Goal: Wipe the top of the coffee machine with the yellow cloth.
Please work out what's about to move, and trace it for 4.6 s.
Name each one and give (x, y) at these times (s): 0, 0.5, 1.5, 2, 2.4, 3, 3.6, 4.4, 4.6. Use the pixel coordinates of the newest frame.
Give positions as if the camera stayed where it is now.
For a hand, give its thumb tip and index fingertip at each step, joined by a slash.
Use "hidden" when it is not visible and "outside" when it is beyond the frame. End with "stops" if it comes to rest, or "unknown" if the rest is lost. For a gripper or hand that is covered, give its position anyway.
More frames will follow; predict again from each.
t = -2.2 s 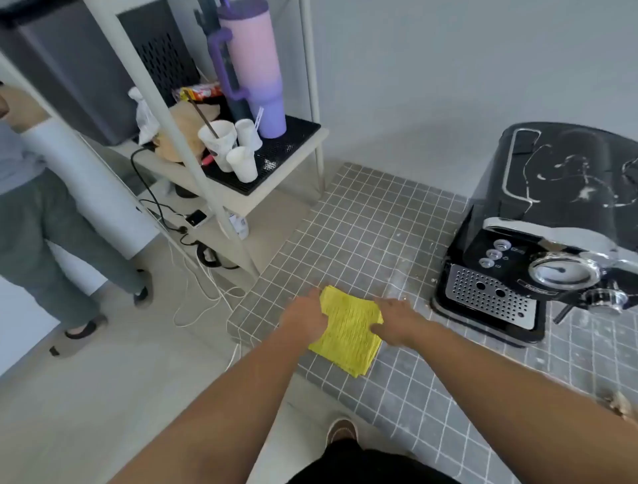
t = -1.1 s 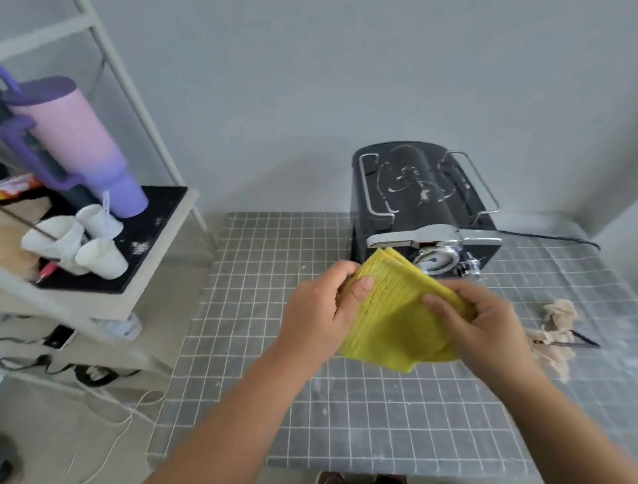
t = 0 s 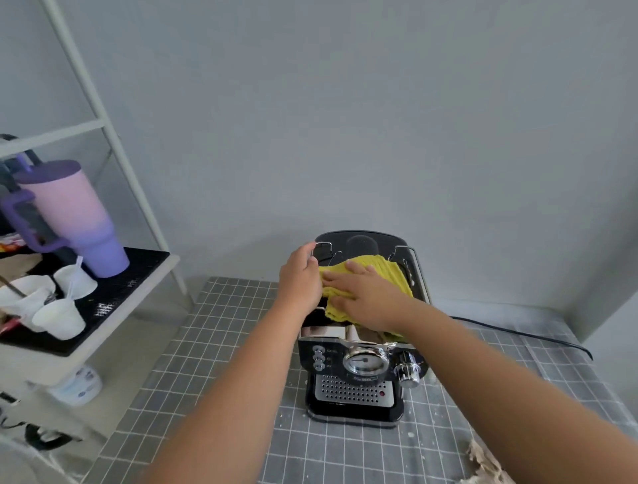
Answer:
yellow cloth: (371, 281) (376, 271) (356, 254) (362, 267) (357, 270) (367, 257) (352, 265) (366, 292) (366, 262)
right hand: (333, 296)/(320, 274) (350, 280)/(348, 256) (332, 264)/(322, 248) (331, 282)/(320, 265) (347, 275)/(351, 268) (345, 262)/(347, 246) (327, 281)/(312, 261) (344, 311)/(328, 294) (346, 271)/(340, 252)

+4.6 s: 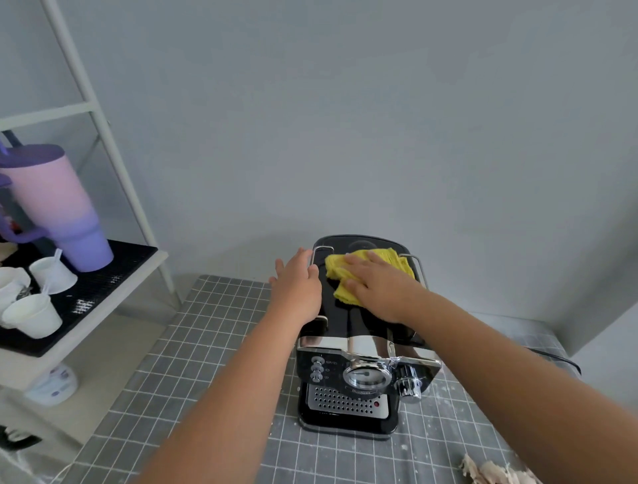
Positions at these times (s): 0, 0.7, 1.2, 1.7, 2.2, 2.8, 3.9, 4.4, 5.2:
yellow cloth: (367, 270) (350, 253) (371, 281) (377, 264) (383, 300) (390, 283) (394, 271) (394, 283) (438, 367)
left hand: (309, 263)/(313, 250) (305, 262)/(313, 250) (307, 264)/(309, 238) (308, 265)/(311, 241) (312, 269)/(323, 234) (315, 268)/(322, 238) (333, 267)/(326, 239) (334, 265)/(325, 240) (334, 265)/(329, 247)
right hand: (346, 279)/(340, 258) (331, 265)/(318, 249) (351, 293)/(339, 271) (348, 271)/(344, 252) (358, 306)/(349, 283) (391, 286)/(389, 294) (385, 274)/(383, 269) (385, 296)/(383, 292) (446, 352)/(433, 348)

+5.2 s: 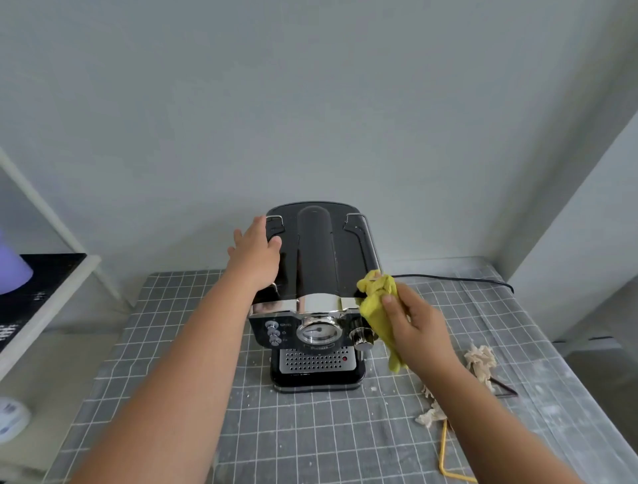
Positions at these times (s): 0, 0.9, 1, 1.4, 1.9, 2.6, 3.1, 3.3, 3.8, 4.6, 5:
yellow cloth: (380, 311) (371, 245) (368, 240) (370, 247) (369, 229) (328, 246) (340, 243) (309, 207) (307, 210) (319, 223) (294, 219)
left hand: (272, 235)/(266, 218) (278, 237)/(263, 215) (280, 238)/(261, 214) (280, 236)/(261, 215) (280, 233)/(258, 211) (277, 232)/(258, 213) (276, 230)/(261, 213) (271, 230)/(257, 213) (271, 234)/(256, 218) (260, 234)/(255, 218) (249, 239)/(247, 219)
right hand: (386, 296)/(373, 295) (368, 238)/(354, 229) (366, 228)/(354, 223) (367, 241)/(355, 234) (363, 228)/(367, 248) (332, 252)/(336, 257) (324, 260)/(313, 247) (304, 222)/(294, 212) (303, 222)/(295, 213) (299, 238)/(288, 223) (271, 235)/(260, 224)

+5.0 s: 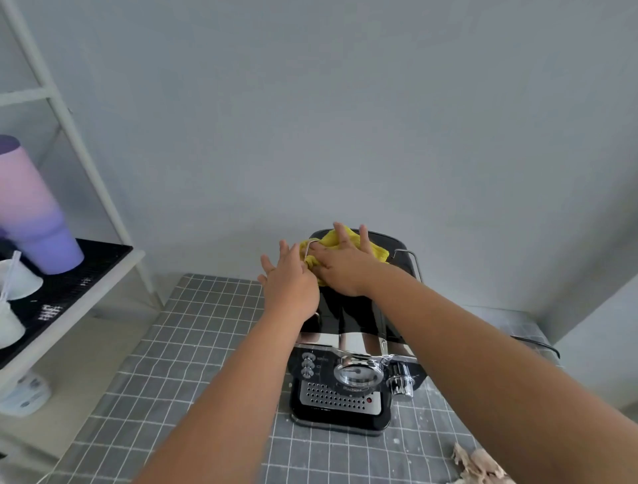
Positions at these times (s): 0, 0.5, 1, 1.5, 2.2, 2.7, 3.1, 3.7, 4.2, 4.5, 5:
yellow cloth: (342, 248) (367, 311) (350, 251) (375, 329) (370, 319) (433, 360) (436, 327) (415, 268) (425, 279) (439, 280) (435, 284)
black coffee machine: (355, 329) (355, 329) (355, 329) (355, 329) (355, 329) (355, 329) (355, 329) (355, 329) (355, 329) (355, 329) (349, 315)
left hand: (295, 262)/(295, 241) (302, 256)/(294, 241) (306, 249)/(295, 243) (305, 265)/(309, 245) (309, 262)/(311, 240) (371, 248)/(373, 222) (323, 262)/(312, 243) (326, 262)/(315, 242) (319, 258)/(314, 251) (299, 255)/(309, 266) (308, 240)/(322, 242)
right hand: (317, 262)/(306, 248) (337, 335)/(327, 300) (316, 265)/(307, 246) (346, 363)/(332, 333) (346, 327)/(339, 293) (435, 372)/(417, 345) (454, 325)/(428, 326) (420, 262)/(409, 269) (423, 289)/(412, 293) (457, 260)/(439, 262) (429, 260)/(428, 258)

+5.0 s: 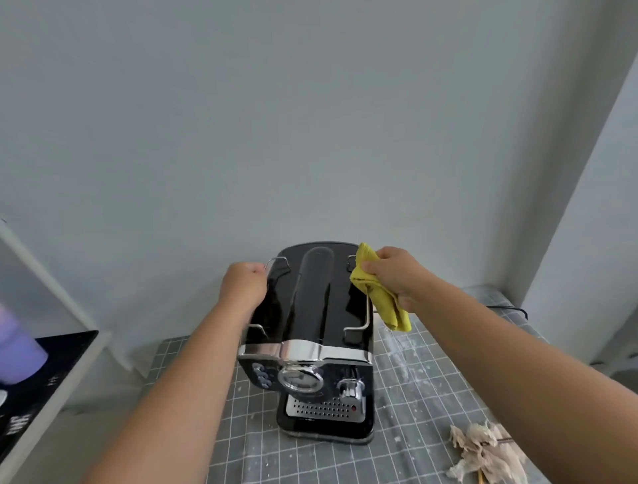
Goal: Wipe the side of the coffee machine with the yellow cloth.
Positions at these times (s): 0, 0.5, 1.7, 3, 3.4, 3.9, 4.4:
yellow cloth: (376, 287) (347, 332) (439, 445) (359, 394) (364, 401) (334, 447) (343, 439)
black coffee machine: (313, 337) (315, 333) (318, 351) stops
left hand: (257, 279)/(269, 277) (294, 237)/(304, 242) (328, 325)/(338, 317) (310, 349)/(334, 358) (310, 352)/(335, 361) (311, 353)/(334, 362) (312, 350)/(335, 356)
right hand: (364, 268)/(364, 266) (341, 312)/(351, 290) (443, 426)/(437, 421) (337, 396)/(369, 384) (345, 400)/(379, 394) (332, 437)/(361, 435) (343, 430)/(367, 430)

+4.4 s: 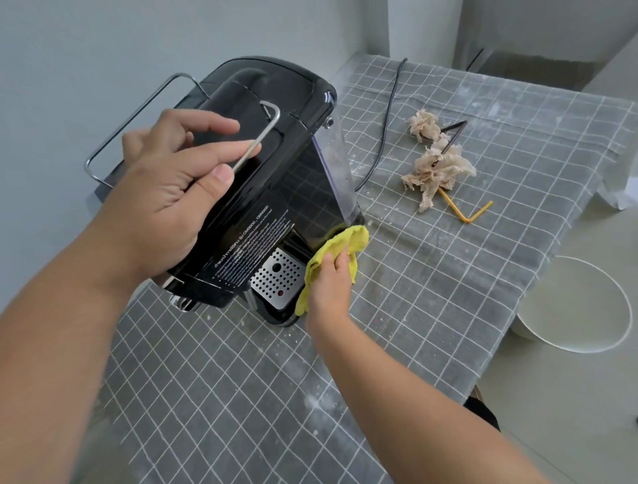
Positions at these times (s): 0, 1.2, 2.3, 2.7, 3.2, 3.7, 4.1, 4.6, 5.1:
yellow cloth: (334, 258) (320, 124) (281, 72) (237, 60) (203, 100) (213, 82) (167, 137) (124, 138) (113, 149)
left hand: (229, 165)/(265, 150) (219, 164)/(229, 191) (209, 164)/(220, 186) (196, 148)/(131, 102) (165, 159)/(91, 145) (156, 176)/(77, 159) (146, 179)/(50, 177) (150, 187)/(62, 186) (151, 186)/(66, 180)
right hand: (329, 251)/(348, 236) (305, 150)/(323, 106) (276, 51)/(275, 46) (239, 80)/(216, 73) (235, 130)/(198, 119) (245, 112)/(195, 97) (168, 150)/(140, 144) (131, 137)/(156, 146) (117, 155)/(141, 165)

